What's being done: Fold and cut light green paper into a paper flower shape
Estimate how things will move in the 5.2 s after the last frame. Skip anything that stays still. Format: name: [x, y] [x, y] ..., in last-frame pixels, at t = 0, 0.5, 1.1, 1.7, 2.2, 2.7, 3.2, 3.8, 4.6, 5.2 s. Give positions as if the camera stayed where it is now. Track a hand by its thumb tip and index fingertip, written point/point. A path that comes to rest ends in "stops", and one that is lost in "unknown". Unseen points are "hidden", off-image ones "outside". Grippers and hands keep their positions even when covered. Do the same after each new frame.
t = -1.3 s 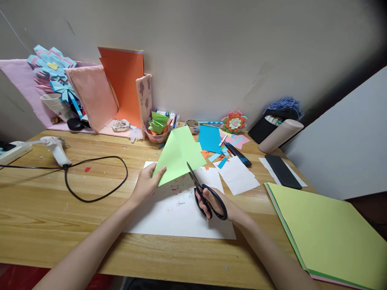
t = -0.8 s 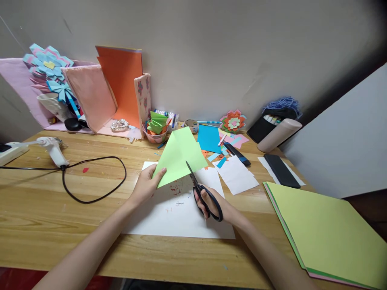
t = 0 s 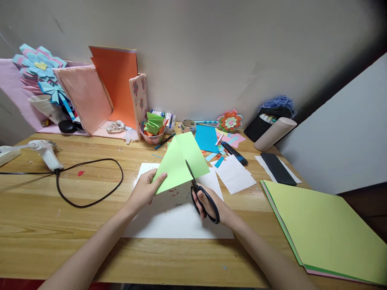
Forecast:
light green folded paper: [181, 162] [183, 165] [177, 171] [184, 170] [185, 175] [188, 175] [189, 177] [189, 178] [194, 188] [196, 189]
black scissors: [199, 193] [199, 193] [196, 195] [204, 190] [208, 185] [210, 187] [210, 187] [210, 186] [215, 183] [215, 177]
left hand: [169, 174]/[169, 175] [170, 176]/[171, 177] [172, 172]/[168, 180] [184, 154]/[179, 162] [191, 157]/[184, 166] [194, 156]/[184, 166] [197, 158]/[192, 167] [198, 156]/[193, 169] [203, 163]/[196, 176] [204, 166]/[197, 178]
right hand: [197, 191]/[195, 200] [199, 189]/[194, 200] [191, 191]/[194, 199] [206, 183]/[192, 197] [213, 177]/[195, 199] [209, 183]/[199, 196] [208, 186]/[195, 191] [207, 184]/[196, 190] [210, 178]/[195, 183] [210, 171]/[205, 183]

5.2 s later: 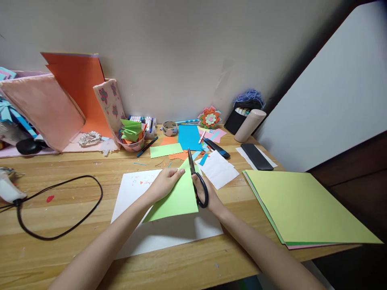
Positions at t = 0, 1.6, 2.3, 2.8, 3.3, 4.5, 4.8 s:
light green folded paper: [180, 193] [167, 165] [172, 168] [177, 171] [175, 182] stops
black scissors: [196, 179] [213, 159] [216, 162] stops
light green paper offcut: [198, 171] [206, 164] stops
left hand: [185, 169]/[180, 182] [163, 165]/[155, 171] [171, 167]/[168, 162] [168, 172]/[176, 169] [174, 218]/[180, 187] [167, 179]/[167, 186] [167, 178]/[165, 179]
right hand: [191, 173]/[189, 185] [212, 159]/[213, 158] [187, 185]/[184, 184] [189, 176]/[186, 174] [189, 184]/[192, 162] [184, 178]/[189, 182] [185, 176]/[187, 178]

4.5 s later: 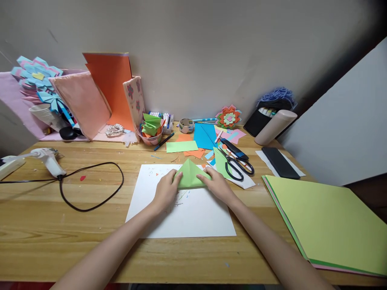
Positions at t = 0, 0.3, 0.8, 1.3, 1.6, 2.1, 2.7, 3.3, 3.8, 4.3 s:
light green folded paper: [190, 176] [190, 177] [189, 180] [187, 187] [188, 188] [188, 189] [188, 190] [186, 184] [195, 183] [197, 186]
left hand: [182, 173]/[181, 180] [181, 172]/[179, 173] [186, 179]/[178, 178] [187, 177]/[186, 180] [187, 176]/[181, 185] [186, 174]/[179, 186] [186, 176]/[182, 186] [175, 172]/[174, 185] [186, 175]/[184, 183] [187, 177]/[186, 184]
right hand: [198, 174]/[204, 179] [199, 173]/[201, 175] [199, 175]/[200, 177] [198, 179]/[202, 183] [198, 181]/[202, 185] [198, 182]/[202, 186] [199, 182]/[202, 186] [190, 184]/[191, 178] [195, 185]/[194, 181] [197, 178]/[196, 181]

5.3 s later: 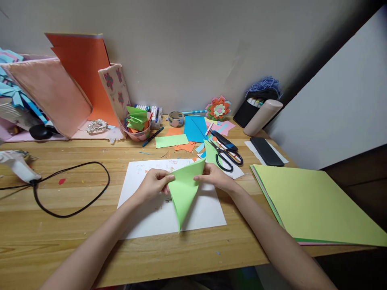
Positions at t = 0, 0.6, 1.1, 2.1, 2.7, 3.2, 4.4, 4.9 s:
light green folded paper: [184, 188] [184, 190] [184, 190] [183, 187] [183, 187] [183, 187] [183, 177] [181, 169]
left hand: [176, 176]/[171, 186] [178, 178]/[171, 190] [179, 178]/[173, 189] [176, 177]/[169, 188] [176, 176]/[170, 188] [177, 177]/[169, 188] [170, 170]/[172, 176] [168, 167]/[170, 173]
right hand: [193, 179]/[190, 173] [195, 181]/[189, 167] [195, 176]/[190, 166] [199, 167]/[197, 162] [201, 162]/[201, 163] [206, 160]/[202, 160] [186, 176]/[186, 179] [185, 174]/[183, 184]

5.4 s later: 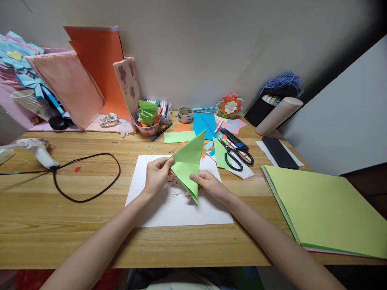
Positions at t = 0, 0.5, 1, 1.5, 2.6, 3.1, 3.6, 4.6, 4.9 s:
light green folded paper: [189, 163] [187, 162] [185, 161] [184, 160] [181, 155] [180, 156] [177, 153] [188, 173] [189, 173]
left hand: [175, 159]/[176, 165] [173, 159]/[174, 165] [171, 157]/[171, 165] [171, 157]/[172, 165] [167, 153]/[168, 159] [166, 152]/[166, 159] [163, 151]/[164, 158] [190, 174]/[188, 182] [189, 174]/[188, 181]
right hand: [191, 175]/[186, 186] [189, 181]/[185, 193] [187, 185]/[184, 194] [185, 192]/[182, 198] [187, 193]/[185, 205] [185, 195]/[183, 204] [185, 189]/[182, 200] [188, 183]/[188, 189] [190, 181]/[190, 184]

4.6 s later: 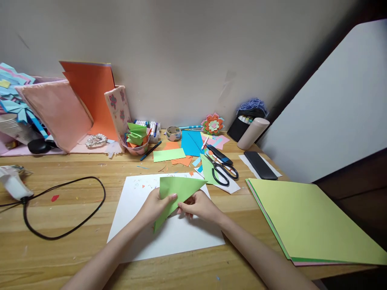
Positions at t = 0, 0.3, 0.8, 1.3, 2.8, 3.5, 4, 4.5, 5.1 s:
light green folded paper: [177, 193] [178, 193] [173, 189] [172, 193] [149, 166] [139, 166] [137, 166] [135, 166] [142, 167]
black scissors: hidden hidden hidden hidden [214, 168] [182, 212] stops
left hand: [178, 194]/[177, 203] [177, 195]/[177, 202] [176, 192]/[175, 189] [174, 197]/[172, 193] [168, 181]/[165, 185] [164, 177]/[164, 187] [165, 177]/[164, 186] [163, 177]/[164, 187] [167, 180]/[169, 191]
right hand: [177, 204]/[177, 210] [179, 202]/[180, 205] [197, 182]/[202, 187] [198, 184]/[196, 183] [208, 167]/[211, 169] [187, 195]/[177, 220] [187, 197]/[177, 221] [181, 208]/[180, 221] [187, 205]/[176, 223]

